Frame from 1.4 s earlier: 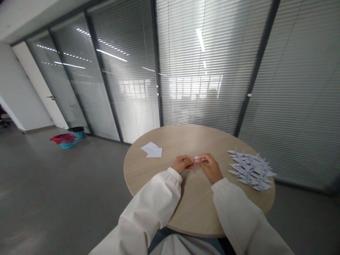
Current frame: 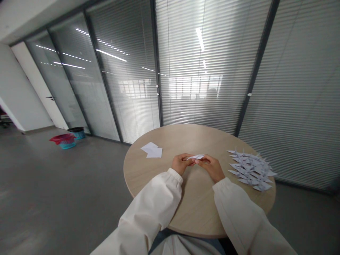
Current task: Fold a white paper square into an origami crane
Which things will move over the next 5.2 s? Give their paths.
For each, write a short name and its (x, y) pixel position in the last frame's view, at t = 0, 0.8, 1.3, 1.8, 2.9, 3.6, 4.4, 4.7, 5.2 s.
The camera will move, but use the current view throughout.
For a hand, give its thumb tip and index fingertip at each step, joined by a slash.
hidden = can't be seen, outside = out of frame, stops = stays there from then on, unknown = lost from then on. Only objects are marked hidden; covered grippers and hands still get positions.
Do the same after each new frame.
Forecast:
left hand: (196, 160)/(195, 158) (198, 161)/(197, 158) (197, 159)/(193, 152) (193, 154)/(195, 153) (197, 159)/(195, 159) stops
right hand: (197, 161)/(196, 160) (200, 160)/(198, 161) (202, 157)/(200, 162) (204, 156)/(200, 158) (199, 159)/(199, 159) stops

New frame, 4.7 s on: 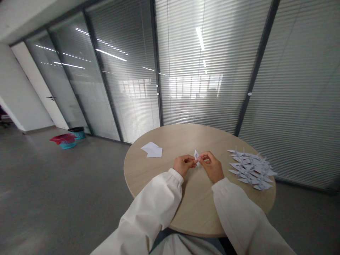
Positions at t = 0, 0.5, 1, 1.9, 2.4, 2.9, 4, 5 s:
left hand: (199, 161)/(197, 162) (199, 161)/(197, 162) (199, 162)/(197, 162) (197, 162)/(197, 162) (195, 163)/(195, 164) (195, 161)/(197, 163) (194, 157)/(192, 151) (192, 156)/(193, 156)

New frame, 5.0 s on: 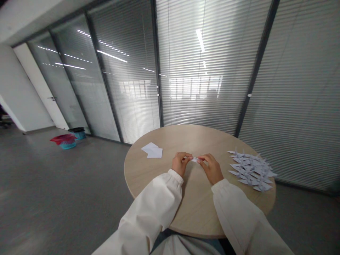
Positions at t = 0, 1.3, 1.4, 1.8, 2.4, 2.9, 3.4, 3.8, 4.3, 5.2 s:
left hand: (192, 157)/(193, 157) (194, 159)/(194, 160) (194, 159)/(194, 160) (196, 164)/(195, 164) (197, 162)/(194, 159) (198, 163)/(195, 159) (197, 163)/(196, 159) (197, 161)/(199, 156) (196, 160)/(198, 157) (199, 162)/(198, 158)

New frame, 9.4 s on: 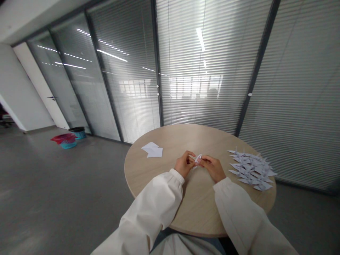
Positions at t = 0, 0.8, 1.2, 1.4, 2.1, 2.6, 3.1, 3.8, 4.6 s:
left hand: (199, 164)/(195, 157) (199, 165)/(197, 161) (200, 165)/(198, 165) (199, 163)/(198, 166) (200, 165)/(198, 167) (199, 163)/(195, 162) (197, 158)/(194, 158) (192, 153)/(194, 159) (192, 154)/(195, 159)
right hand: (200, 160)/(197, 160) (199, 160)/(198, 160) (201, 159)/(198, 160) (201, 159)/(198, 160) (201, 158)/(201, 160) (199, 160)/(199, 161) (197, 163)/(197, 165) (197, 163)/(197, 169) (198, 164)/(195, 169)

